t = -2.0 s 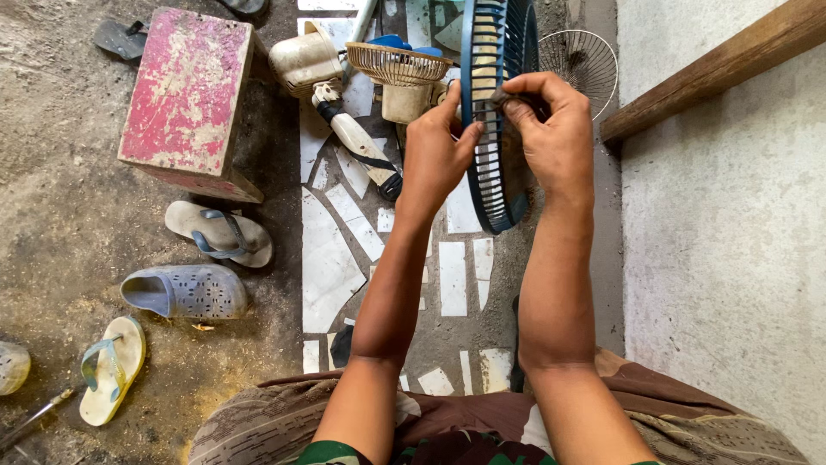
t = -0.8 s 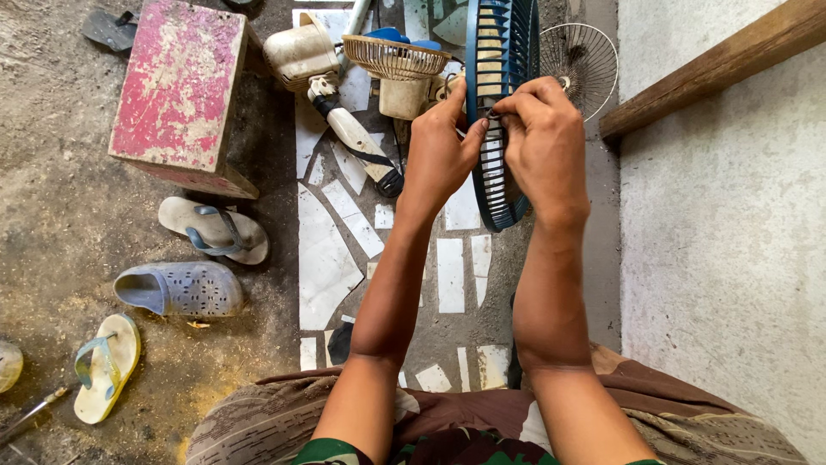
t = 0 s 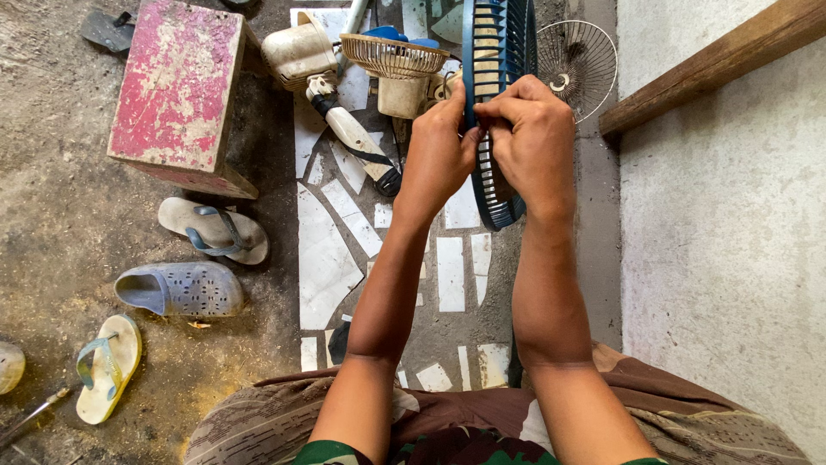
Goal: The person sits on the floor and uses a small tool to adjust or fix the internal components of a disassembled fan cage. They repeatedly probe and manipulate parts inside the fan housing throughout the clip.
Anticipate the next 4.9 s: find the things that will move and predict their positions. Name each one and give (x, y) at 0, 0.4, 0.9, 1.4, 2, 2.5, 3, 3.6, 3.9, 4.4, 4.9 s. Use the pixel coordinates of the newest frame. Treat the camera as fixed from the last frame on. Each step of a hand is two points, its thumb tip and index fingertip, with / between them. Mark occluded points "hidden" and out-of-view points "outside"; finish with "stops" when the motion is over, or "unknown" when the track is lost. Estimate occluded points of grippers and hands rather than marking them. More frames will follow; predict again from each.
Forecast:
dirty brown rag: (508, 137) (512, 144) (507, 138) (502, 131) hidden hidden (514, 142) (496, 125) (493, 123) (498, 121) hidden
right hand: (491, 115)/(480, 103) (507, 111)/(505, 99) (493, 112)/(486, 100) (496, 113)/(483, 100) (492, 112)/(478, 98) (502, 110)/(485, 96) (510, 90)/(522, 91) (495, 105)/(477, 95) (498, 107)/(487, 91) (502, 103)/(492, 98) (495, 111)/(485, 99)

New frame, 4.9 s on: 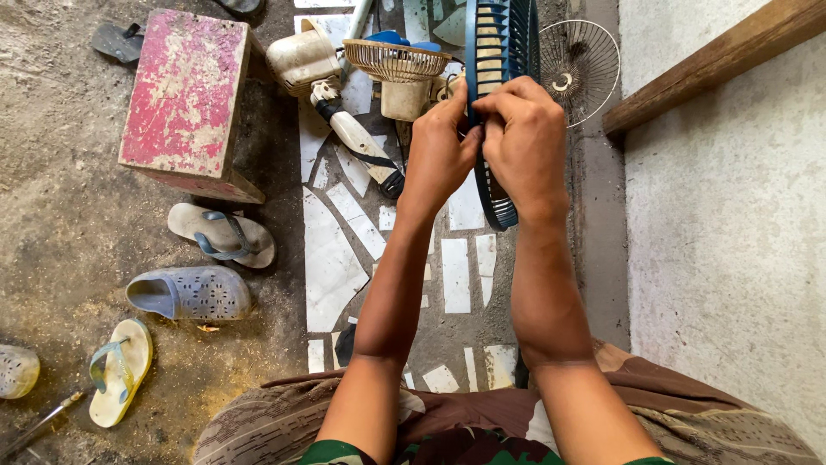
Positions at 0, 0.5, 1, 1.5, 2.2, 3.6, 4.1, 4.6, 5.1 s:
left hand: (480, 125)/(469, 74) (485, 126)/(474, 74) (480, 127)/(470, 71) (486, 128)/(471, 75) (474, 119)/(446, 61) (479, 121)/(455, 64) (471, 121)/(446, 64) (474, 136)/(453, 67) (477, 134)/(459, 65)
right hand: (492, 112)/(481, 100) (495, 112)/(489, 97) (492, 114)/(484, 99) (501, 111)/(493, 94) (518, 94)/(507, 78) (495, 105)/(495, 91) (516, 100)/(510, 91) (498, 127)/(495, 110) (493, 128)/(488, 110)

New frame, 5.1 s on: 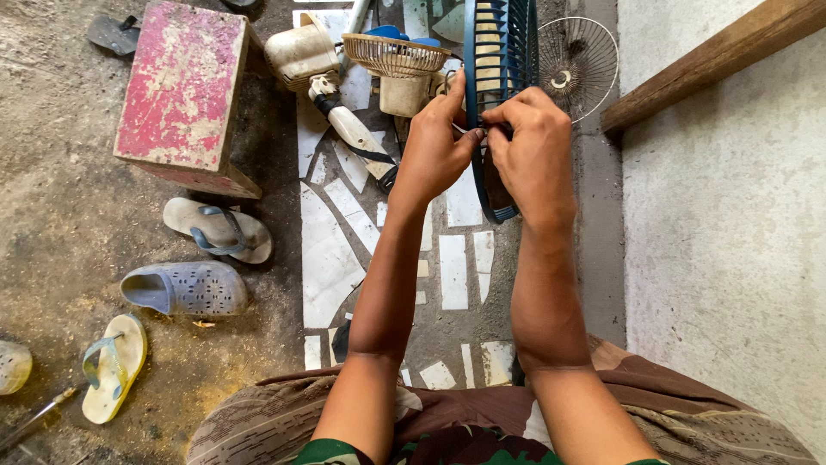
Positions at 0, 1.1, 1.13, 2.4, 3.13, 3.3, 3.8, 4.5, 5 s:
dirty brown rag: (498, 134) hidden hidden (512, 142) (508, 147) (506, 140) (518, 129) (535, 104) (540, 96)
left hand: (476, 133)/(459, 64) (475, 130)/(461, 62) (475, 130)/(460, 63) (468, 126)/(451, 65) (479, 119)/(473, 73) (486, 121)/(477, 78) stops
right hand: (493, 127)/(488, 109) (484, 118)/(483, 113) (484, 118)/(482, 112) (520, 100)/(518, 91) (505, 108)/(505, 96) (493, 101)/(501, 88) (511, 89)/(522, 76) (528, 72)/(534, 70) (528, 70)/(536, 63)

